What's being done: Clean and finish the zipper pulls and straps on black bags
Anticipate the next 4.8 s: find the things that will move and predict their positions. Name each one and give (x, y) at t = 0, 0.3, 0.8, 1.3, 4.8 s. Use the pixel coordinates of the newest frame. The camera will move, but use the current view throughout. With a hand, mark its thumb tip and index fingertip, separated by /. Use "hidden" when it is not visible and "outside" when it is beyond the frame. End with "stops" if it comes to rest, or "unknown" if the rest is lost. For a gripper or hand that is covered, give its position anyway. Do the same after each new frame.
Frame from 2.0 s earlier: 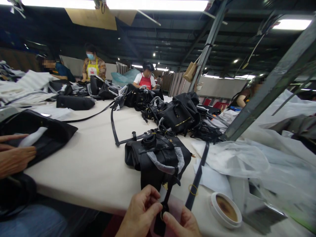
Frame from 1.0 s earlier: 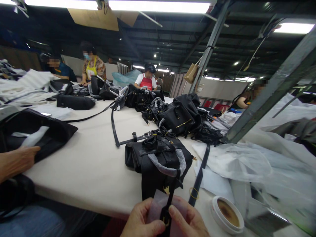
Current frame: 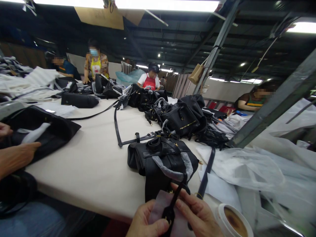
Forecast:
right hand: (177, 199)/(169, 185) (178, 198)/(172, 183) (173, 191)/(168, 190) (171, 195)/(169, 181) (174, 195)/(165, 198)

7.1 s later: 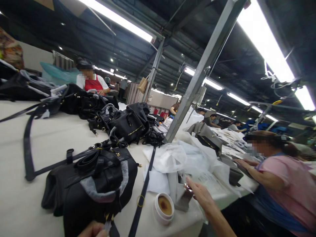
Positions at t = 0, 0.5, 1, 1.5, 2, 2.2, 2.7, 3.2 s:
right hand: (186, 178)/(185, 189) (186, 214)/(191, 226) outside outside outside outside outside/(102, 217) outside/(95, 225)

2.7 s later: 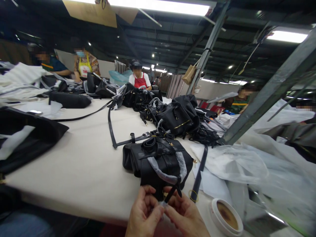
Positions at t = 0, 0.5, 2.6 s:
black handbag with wrapped handles: (159, 165) (159, 166) (144, 145)
white tissue paper piece: (163, 206) (167, 223) hidden
left hand: (162, 206)/(157, 195) (165, 231)/(166, 212) unknown
right hand: (161, 205)/(162, 190) (170, 224)/(159, 193) (160, 97)/(162, 91)

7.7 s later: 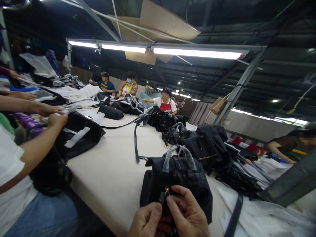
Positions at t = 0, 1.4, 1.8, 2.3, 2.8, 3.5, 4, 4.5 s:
black handbag with wrapped handles: (177, 186) (182, 187) (180, 184) (178, 180) (177, 181) (178, 182) (177, 181) (176, 178)
white tissue paper piece: hidden (171, 217) (167, 208) (165, 198) (164, 197) (165, 191) (167, 196) (165, 194)
left hand: (161, 203)/(167, 218) (174, 211)/(168, 217) (171, 194)/(162, 208) (166, 189)/(159, 203) unknown
right hand: (168, 196)/(171, 190) (173, 197)/(173, 196) (178, 193)/(167, 191) unknown

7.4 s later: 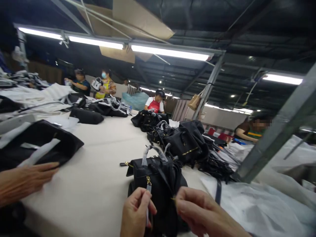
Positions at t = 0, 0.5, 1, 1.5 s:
white tissue paper piece: (149, 201) (149, 193) (148, 195) (149, 196)
left hand: (154, 188)/(153, 201) (152, 190)/(153, 204) (151, 191)/(149, 190) (151, 194)/(151, 192)
right hand: (167, 200)/(173, 210) (153, 187)/(159, 196) (154, 190)/(157, 200) (156, 190)/(157, 199)

